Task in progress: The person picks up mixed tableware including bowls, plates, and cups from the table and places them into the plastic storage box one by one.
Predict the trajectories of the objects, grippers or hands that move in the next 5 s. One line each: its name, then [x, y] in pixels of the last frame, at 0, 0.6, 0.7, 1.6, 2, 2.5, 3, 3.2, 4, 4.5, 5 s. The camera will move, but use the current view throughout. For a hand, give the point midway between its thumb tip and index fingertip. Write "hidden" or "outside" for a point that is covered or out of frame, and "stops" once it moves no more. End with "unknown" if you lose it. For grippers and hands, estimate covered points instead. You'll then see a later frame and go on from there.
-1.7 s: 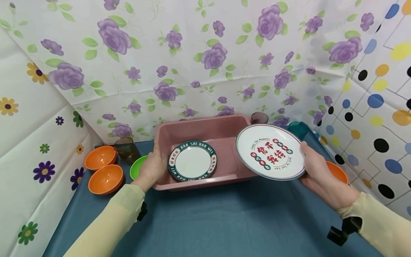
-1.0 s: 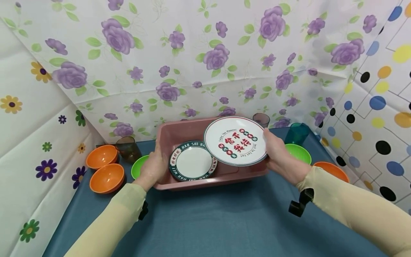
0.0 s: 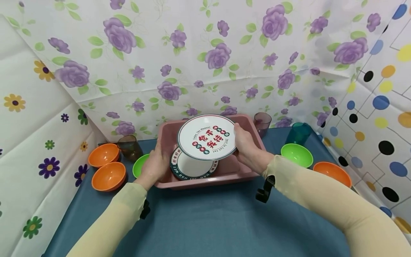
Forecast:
white plate with red characters: [207, 137] [208, 137] [207, 138] [202, 141] [202, 141] [197, 142] [194, 143] [194, 144] [189, 144] [186, 146] [188, 151]
left hand: [163, 142] [173, 132] [178, 132] [178, 134] [176, 135] [170, 135] [167, 136] [166, 137] [163, 137] [161, 136] [172, 139]
right hand: [228, 126] [229, 125] [228, 125] [224, 130] [222, 129] [241, 121] [249, 134] stops

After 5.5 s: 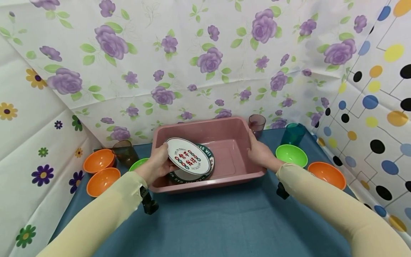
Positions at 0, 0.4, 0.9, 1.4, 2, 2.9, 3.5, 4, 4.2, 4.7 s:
left hand: [171, 144] [170, 146] [168, 148] [169, 152] [173, 154] [174, 156] [171, 145] [167, 140] [167, 143] [152, 145]

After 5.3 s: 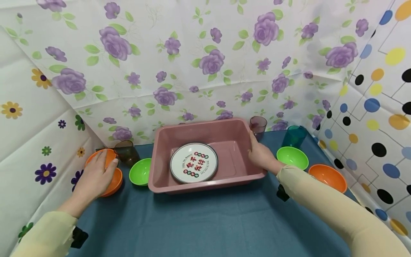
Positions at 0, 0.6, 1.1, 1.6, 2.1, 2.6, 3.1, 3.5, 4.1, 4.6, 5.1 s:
orange plastic bowl: [114, 183] [114, 183] [114, 183] [114, 183] [105, 181] [105, 182] [105, 184] [101, 186] [97, 183] [107, 172] [125, 162]
left hand: [113, 153] [87, 166] [82, 175] [91, 185] [90, 184] [91, 184] [91, 185] [88, 183] [83, 178] [95, 164] [113, 153]

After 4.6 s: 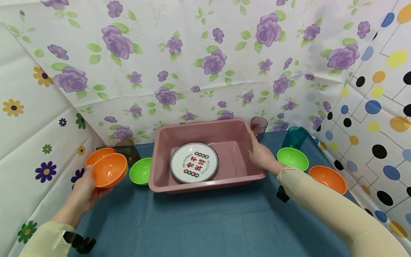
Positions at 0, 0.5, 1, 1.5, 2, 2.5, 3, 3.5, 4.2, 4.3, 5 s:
orange plastic bowl: [110, 171] [127, 160] [156, 150] [187, 147] [200, 148] [200, 149] [204, 150] [206, 151] [206, 153] stops
left hand: [96, 163] [114, 152] [145, 141] [176, 137] [188, 139] [188, 138] [192, 140] [193, 141] [195, 141] [196, 141] [179, 145]
right hand: [247, 140] [247, 140] [247, 140] [247, 140] [246, 139] [241, 127] [216, 133] [210, 140] [210, 143] stops

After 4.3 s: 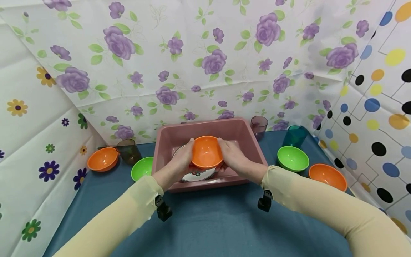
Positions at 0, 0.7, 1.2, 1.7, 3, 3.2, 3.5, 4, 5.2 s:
orange plastic bowl: [207, 152] [209, 152] [210, 153] [208, 150] [200, 140] [198, 139] [196, 139] [193, 143] [192, 157]
left hand: [197, 140] [180, 144] [162, 150] [159, 154] stops
right hand: [211, 143] [214, 143] [214, 143] [213, 141] [206, 132] [202, 131] [200, 131] [197, 133] [195, 148]

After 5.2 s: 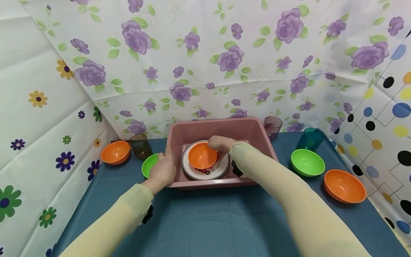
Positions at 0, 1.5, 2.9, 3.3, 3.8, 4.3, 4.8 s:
left hand: [169, 152] [169, 152] [167, 146] [144, 145] [138, 161] [143, 164] [145, 165]
right hand: [206, 146] [256, 138] [263, 144] stops

